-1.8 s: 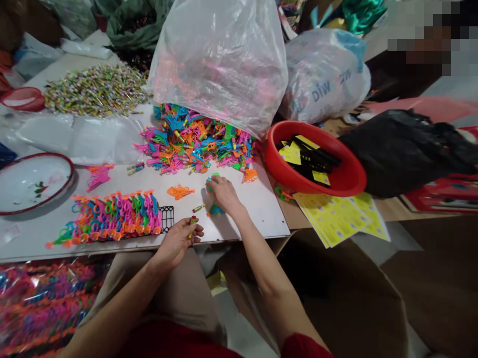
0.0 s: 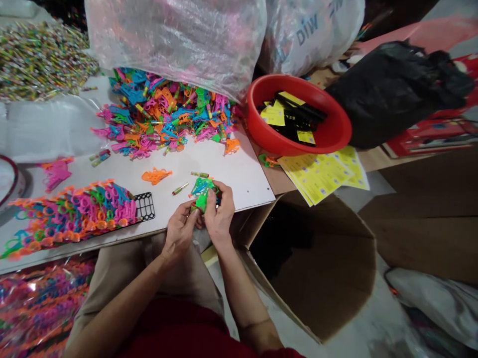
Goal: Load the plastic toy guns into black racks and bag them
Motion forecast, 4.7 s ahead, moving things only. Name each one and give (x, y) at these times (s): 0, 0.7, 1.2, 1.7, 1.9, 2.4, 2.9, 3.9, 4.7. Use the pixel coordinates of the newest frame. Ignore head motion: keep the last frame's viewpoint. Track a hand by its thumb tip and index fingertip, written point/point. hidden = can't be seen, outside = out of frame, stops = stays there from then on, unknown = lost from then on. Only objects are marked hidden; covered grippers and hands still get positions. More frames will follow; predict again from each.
green toy gun: (202, 197) (198, 195) (190, 202) (147, 187) (145, 192) hidden hidden hidden hidden
blue and green toy gun pair: (197, 186) (197, 186) (197, 186) (197, 186) (197, 186) (197, 186) (192, 187) (228, 165) (222, 170)
blue toy gun with orange tip: hidden hidden hidden hidden hidden hidden hidden (200, 155) (142, 211)
left hand: (202, 209)/(200, 203) (198, 212)/(196, 201) (189, 228)/(177, 197) (141, 186)/(134, 165) (142, 191)/(135, 164) (138, 189)/(137, 173) (135, 187)/(136, 175) (132, 187)/(132, 175) (127, 185)/(133, 172)
right hand: (213, 191)/(212, 184) (209, 188)/(208, 180) (175, 210)/(175, 204) (144, 197)/(138, 196) (143, 197)/(134, 196) (160, 160)/(156, 158) (194, 178)/(187, 177) (207, 156)/(205, 157) (148, 219)/(144, 217)

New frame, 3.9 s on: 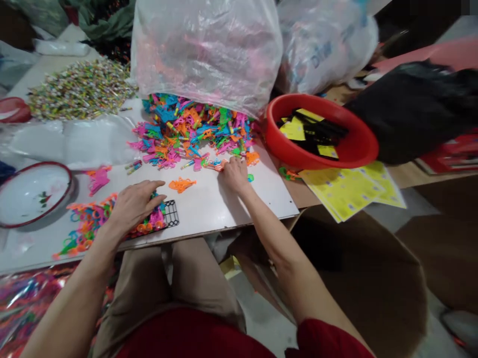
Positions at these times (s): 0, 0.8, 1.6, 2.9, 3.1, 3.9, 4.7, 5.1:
blue toy gun with orange tip: (221, 167) (168, 218) (164, 209) hidden hidden hidden hidden hidden
pink and green toy gun pair: (200, 162) (200, 162) (200, 162) (209, 172) (201, 186) (172, 211) hidden hidden
blue toy gun with orange tip: hidden hidden hidden (190, 166) (190, 166) (190, 166) (199, 205) (173, 212)
left hand: (164, 194)/(163, 183) (161, 192)/(164, 181) (163, 191)/(163, 181) (171, 195)/(169, 177) (172, 195)/(173, 186) (177, 201)/(174, 185) (169, 190)/(167, 176) (169, 189)/(169, 177)
right hand: (228, 168)/(225, 169) (173, 226)/(169, 224) (165, 223)/(162, 205) (212, 184)/(211, 184) (190, 201)/(193, 197) (180, 197)/(177, 198) (184, 215)/(182, 212) (181, 225)/(175, 224)

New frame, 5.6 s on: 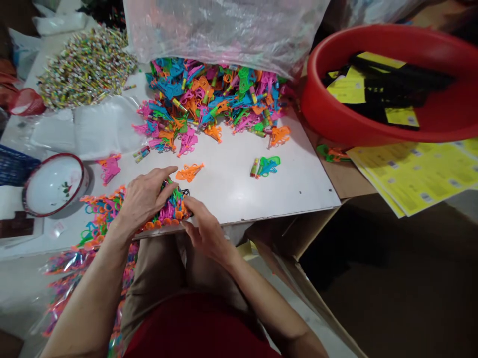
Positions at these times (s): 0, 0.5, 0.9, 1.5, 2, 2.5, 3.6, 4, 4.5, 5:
black rack of colorful toy guns: (134, 211) (134, 211) (134, 211) (134, 211) (134, 211) (134, 214) (158, 198) (159, 209) (162, 206) (152, 208)
green toy gun with orange tip: hidden hidden hidden hidden (208, 177) (189, 202) hidden hidden hidden hidden
left hand: (179, 181)/(178, 167) (178, 183)/(179, 169) (178, 183)/(179, 169) (189, 209)/(186, 195) (182, 220)/(184, 211) (189, 210)/(185, 192) (188, 239)/(194, 232) (138, 177)/(160, 170) (155, 181)/(169, 181) (131, 228)/(138, 210)
right hand: (187, 221)/(185, 198) (192, 221)/(181, 209) (190, 222)/(178, 212) (196, 117)/(192, 120) (203, 185)/(201, 179) (190, 200)/(185, 198) (212, 213)/(210, 214) (161, 185)/(171, 176) (164, 182)/(172, 183) (152, 182)/(158, 171)

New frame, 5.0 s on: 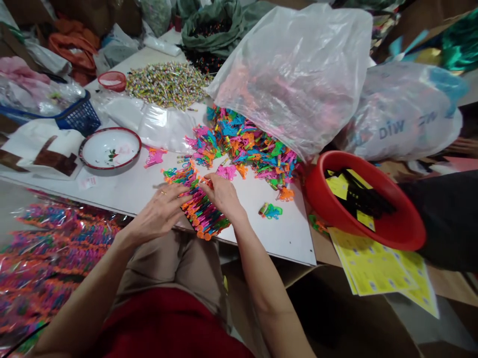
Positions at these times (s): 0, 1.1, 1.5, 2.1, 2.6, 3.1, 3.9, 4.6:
clear plastic bag: hidden hidden hidden hidden hidden hidden (165, 131) (237, 168)
left hand: (183, 209)/(192, 198) (184, 208)/(187, 205) (171, 186)/(162, 168) (193, 165)/(195, 159) (172, 158)/(173, 152) (185, 167)/(181, 153) (175, 110)/(170, 109) (218, 166)/(217, 171)
right hand: (202, 184)/(205, 177) (193, 169)/(192, 157) (191, 165)/(192, 151) (203, 162)/(199, 159) (239, 179)/(237, 170) (239, 186)/(240, 176) (230, 212)/(228, 211) (277, 187)/(248, 167)

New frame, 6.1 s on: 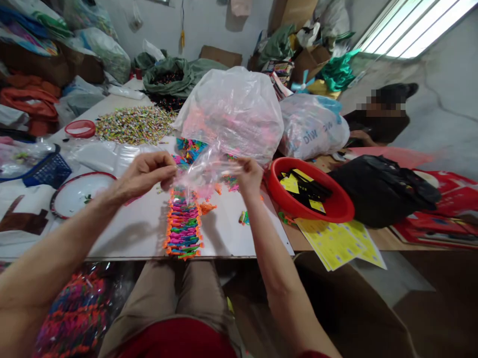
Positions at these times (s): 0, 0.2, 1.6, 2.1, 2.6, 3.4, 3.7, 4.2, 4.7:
black rack of colorful toy guns: (183, 221) (183, 221) (189, 273) (194, 284) (195, 287) (195, 276) (198, 279) (186, 288) (186, 276)
clear plastic bag: (205, 174) (208, 131) (186, 218) (192, 226) (195, 233) (191, 236) (195, 242) (187, 262) (186, 263)
left hand: (178, 165)/(170, 171) (174, 147)/(172, 149) unknown
right hand: (237, 161)/(239, 159) (234, 132)/(229, 137) (196, 228)/(194, 231) (210, 238)/(212, 247) (206, 257)/(210, 266) (215, 255)/(211, 254) (223, 273)/(222, 276) (217, 321)/(218, 324) (216, 292)/(217, 293)

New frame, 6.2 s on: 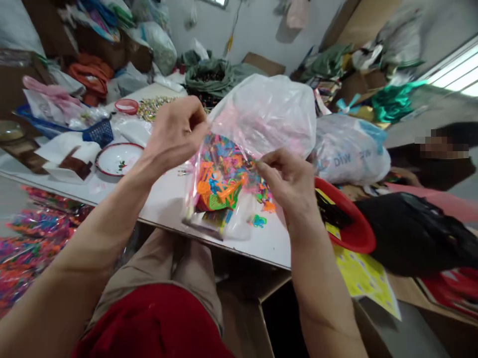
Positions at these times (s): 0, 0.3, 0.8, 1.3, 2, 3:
black rack of colorful toy guns: (218, 189) (193, 179) (177, 188) (178, 190) (178, 190) (24, 278)
clear plastic bag: (220, 179) (195, 172) (176, 197) (175, 197) (174, 197) (31, 276)
left hand: (204, 130)/(203, 135) (178, 136)/(177, 140) (150, 231)/(147, 231) (146, 268)/(149, 262) (115, 226)/(117, 224) (25, 239)/(34, 237)
right hand: (259, 164)/(261, 169) (234, 180)/(234, 185) (179, 238)/(178, 244) (174, 244)/(174, 249) (177, 241)/(179, 247) (148, 221)/(152, 220)

